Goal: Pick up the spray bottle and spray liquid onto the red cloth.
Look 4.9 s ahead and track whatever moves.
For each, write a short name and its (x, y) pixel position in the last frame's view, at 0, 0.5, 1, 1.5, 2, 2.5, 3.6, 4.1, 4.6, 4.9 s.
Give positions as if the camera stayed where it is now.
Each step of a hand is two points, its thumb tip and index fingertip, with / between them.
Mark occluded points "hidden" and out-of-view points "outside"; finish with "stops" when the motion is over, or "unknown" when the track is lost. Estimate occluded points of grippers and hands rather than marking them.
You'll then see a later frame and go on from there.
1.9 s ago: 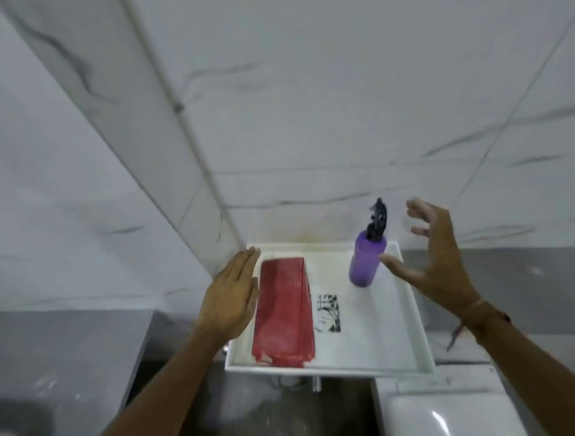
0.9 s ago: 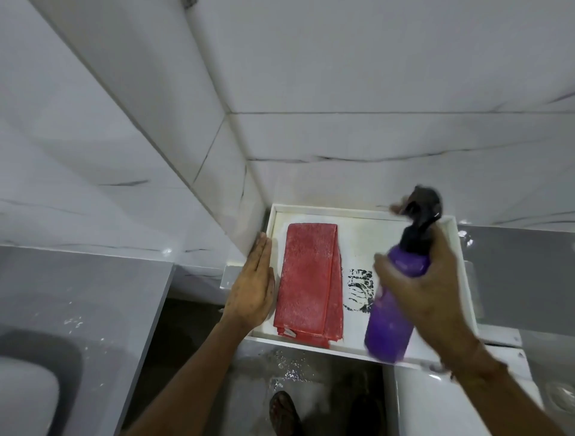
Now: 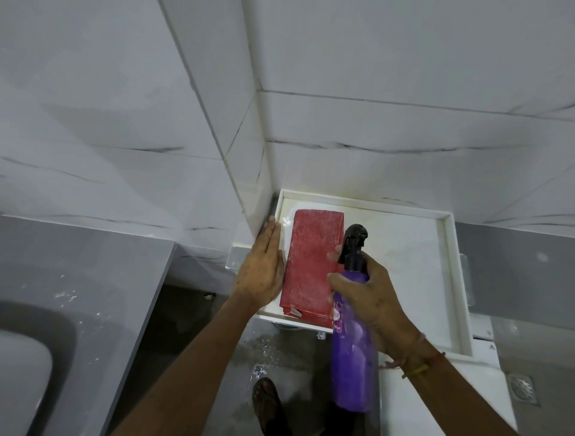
purple spray bottle: (352, 325) (351, 334) (351, 344) (352, 344) (353, 344) (353, 342) (344, 363) (359, 337) (441, 247) (446, 246)
left hand: (284, 251)/(277, 221) (285, 251)/(276, 222) (285, 252)/(276, 222) (284, 251)/(277, 221) (284, 251)/(276, 222) (284, 250)/(276, 222) (283, 249)/(275, 221) (284, 251)/(276, 222) (294, 252)/(292, 233) (304, 230)/(295, 235)
right hand: (328, 270)/(332, 257) (317, 277)/(321, 264) (319, 283)/(322, 277) (322, 279)/(324, 278) (322, 276)/(325, 277) (322, 272)/(323, 278) (304, 291)/(312, 307) (328, 259)/(328, 257) (465, 196)/(480, 170) (465, 201)/(485, 178)

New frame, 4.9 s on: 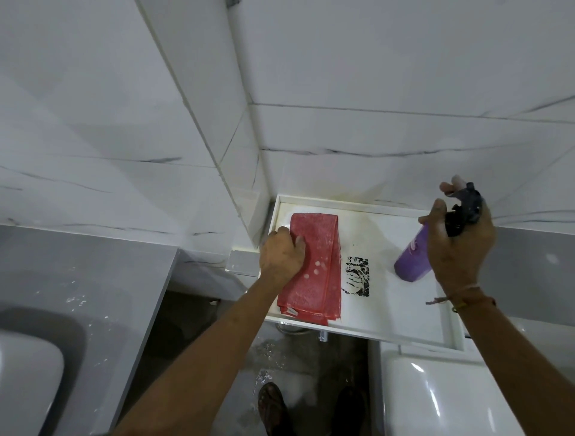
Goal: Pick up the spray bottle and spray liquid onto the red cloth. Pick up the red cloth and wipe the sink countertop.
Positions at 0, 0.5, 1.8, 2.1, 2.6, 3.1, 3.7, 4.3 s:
folded red cloth: (312, 267) (314, 265) outside (36, 300) (101, 284) (67, 271) (74, 284) (126, 281)
left hand: (299, 233)/(291, 237) (313, 225)/(309, 223) outside outside outside outside outside outside
right hand: (446, 199)/(462, 177) (424, 264)/(464, 255) (16, 285)/(16, 296) (25, 262)/(45, 251) (72, 302)/(69, 268) (26, 299)/(31, 268) (37, 321)/(36, 302) (111, 303)/(108, 279)

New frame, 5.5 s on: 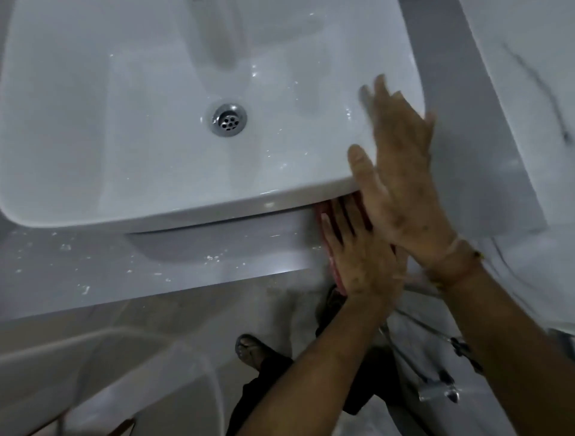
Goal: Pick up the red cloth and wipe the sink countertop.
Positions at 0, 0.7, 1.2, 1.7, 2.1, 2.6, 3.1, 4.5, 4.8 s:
folded red cloth: (346, 241) (156, 281) (42, 279) (26, 270) (53, 266) (53, 271) (46, 258) (63, 246) (45, 254)
left hand: (400, 234)/(359, 189) (173, 262)/(152, 236) (16, 245)/outside (28, 233)/(30, 204) (76, 233)/(83, 204) (82, 236)/(91, 208) (72, 219)/(83, 197) (32, 209)/(31, 225) (40, 218)/(33, 221)
right hand: (359, 141)/(371, 92) (59, 239)/(24, 182) (20, 225)/outside (14, 224)/outside (25, 216)/outside (24, 215)/outside (28, 214)/outside (65, 289)/(24, 266) (92, 295)/(106, 258)

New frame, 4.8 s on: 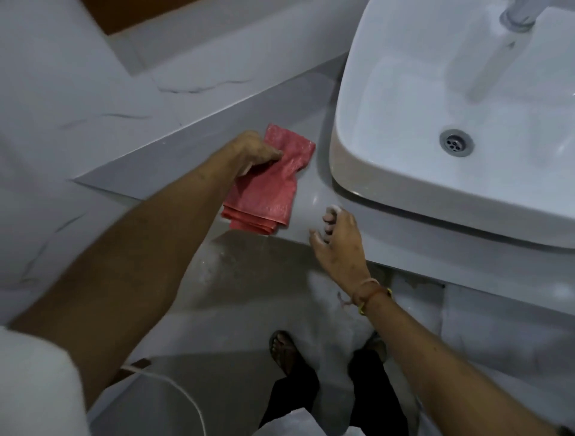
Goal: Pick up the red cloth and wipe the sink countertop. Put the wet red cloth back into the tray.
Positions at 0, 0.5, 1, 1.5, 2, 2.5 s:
folded red cloth: (269, 182) (291, 177) (561, 354) outside outside outside
left hand: (288, 153)/(272, 152) (312, 168)/(305, 152) outside outside outside outside
right hand: (312, 232)/(329, 208) (296, 221)/(327, 194) (547, 379)/(518, 345) outside outside outside

